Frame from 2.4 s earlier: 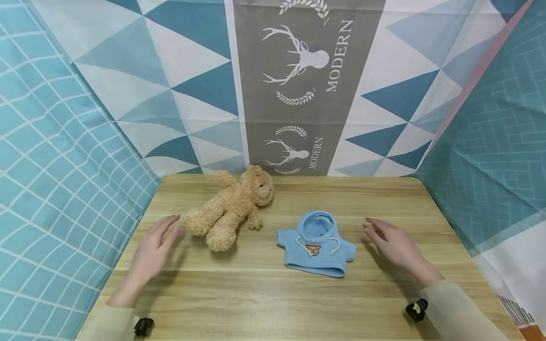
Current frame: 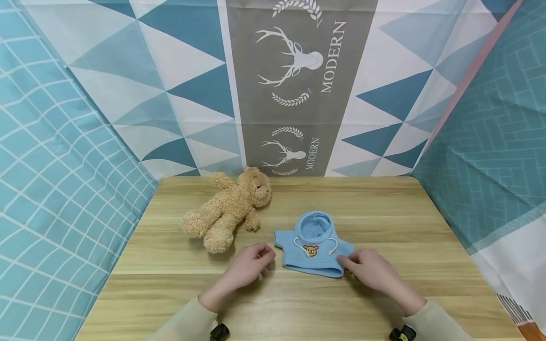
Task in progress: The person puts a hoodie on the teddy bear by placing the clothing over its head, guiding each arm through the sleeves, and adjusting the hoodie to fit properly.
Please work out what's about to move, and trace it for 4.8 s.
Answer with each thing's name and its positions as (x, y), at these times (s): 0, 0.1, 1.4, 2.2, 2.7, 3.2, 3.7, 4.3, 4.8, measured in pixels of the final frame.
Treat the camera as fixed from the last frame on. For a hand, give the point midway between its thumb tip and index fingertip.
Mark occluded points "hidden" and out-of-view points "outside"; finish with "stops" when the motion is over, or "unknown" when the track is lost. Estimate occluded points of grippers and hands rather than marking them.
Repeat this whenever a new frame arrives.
light blue toy hoodie: (313, 246) (313, 246) (313, 248) (307, 233) (295, 219) (280, 199) (262, 182) (252, 185) (251, 185)
left hand: (269, 258) (272, 258) (282, 265) (285, 226) (280, 205) (266, 185) (237, 170) (215, 180) (215, 184)
right hand: (342, 269) (342, 269) (337, 271) (313, 256) (290, 243) (271, 222) (260, 208) (250, 211) (253, 209)

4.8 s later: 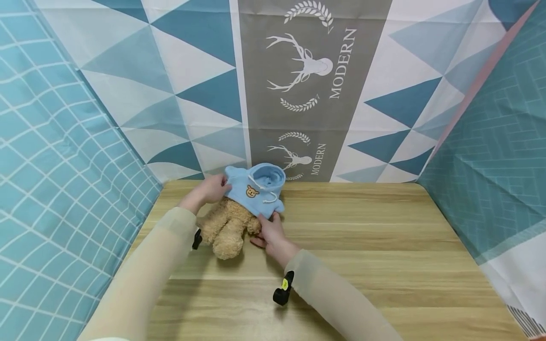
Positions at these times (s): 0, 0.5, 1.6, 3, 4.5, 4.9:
light blue toy hoodie: (257, 189) (260, 192) (301, 207) stops
tan teddy bear: (235, 216) (248, 224) (302, 247) (304, 244) (312, 246) (312, 246)
left hand: (221, 188) (227, 198) (272, 221) (266, 221) (281, 213) (283, 218)
right hand: (258, 213) (266, 216) (319, 232) (313, 228) (309, 223) (313, 217)

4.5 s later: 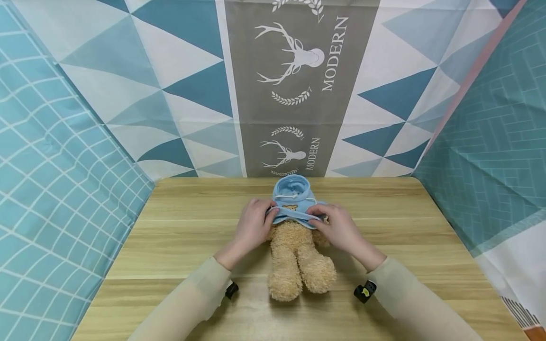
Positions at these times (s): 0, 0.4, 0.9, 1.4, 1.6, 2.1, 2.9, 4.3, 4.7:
light blue toy hoodie: (293, 203) (293, 201) (297, 196) (297, 191) (297, 188) (295, 182) (295, 186) (299, 189) (296, 194)
tan teddy bear: (293, 242) (293, 242) (293, 242) (293, 242) (293, 242) (293, 242) (293, 242) (308, 249) (303, 246)
left hand: (274, 211) (276, 215) (278, 199) (277, 191) (275, 187) (274, 184) (274, 183) (287, 202) (280, 210)
right hand: (303, 219) (306, 214) (312, 193) (311, 186) (310, 182) (309, 181) (312, 193) (309, 209) (302, 212)

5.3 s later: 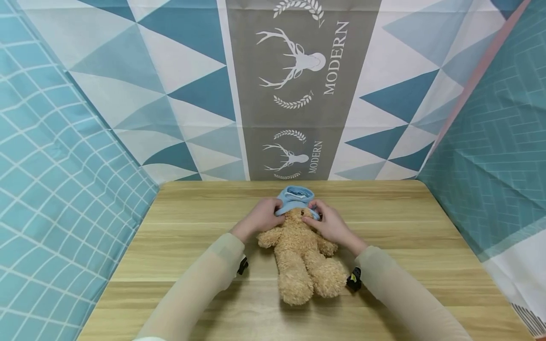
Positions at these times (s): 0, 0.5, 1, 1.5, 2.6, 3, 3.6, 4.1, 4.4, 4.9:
right hand: (301, 215) (302, 219) (307, 225) (311, 222) (310, 222) (309, 220) (307, 220) (312, 225) (311, 215) (312, 224)

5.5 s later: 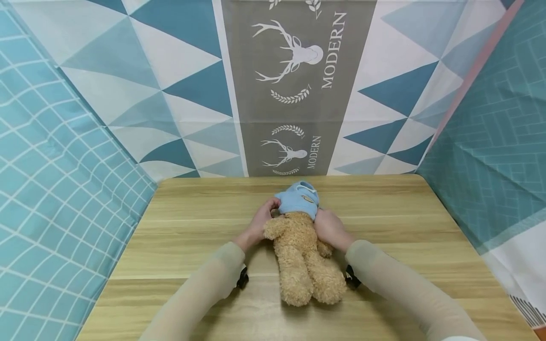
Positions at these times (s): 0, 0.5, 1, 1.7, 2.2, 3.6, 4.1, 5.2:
light blue toy hoodie: (299, 201) (296, 201) (295, 201) (291, 199) (287, 200) (288, 216) stops
left hand: (279, 213) (277, 215) (270, 216) (279, 212) (273, 212) (268, 234) (264, 231) (269, 231)
right hand: (311, 222) (311, 224) (312, 223) (302, 209) (293, 210) (305, 235) (305, 228) (303, 224)

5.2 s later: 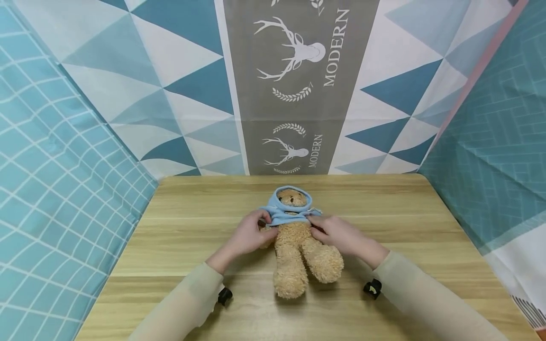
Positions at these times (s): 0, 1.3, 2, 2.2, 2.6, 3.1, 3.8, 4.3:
light blue toy hoodie: (289, 213) (289, 213) (289, 213) (288, 213) (287, 213) (284, 212) (276, 208) (266, 205)
tan teddy bear: (294, 240) (297, 239) (296, 239) (295, 240) (296, 239) (294, 239) (280, 244) (269, 243)
left hand: (269, 230) (269, 229) (272, 233) (272, 234) (270, 233) (269, 228) (262, 221) (248, 222)
right hand: (304, 223) (317, 220) (315, 221) (314, 221) (314, 221) (314, 220) (309, 221) (306, 221)

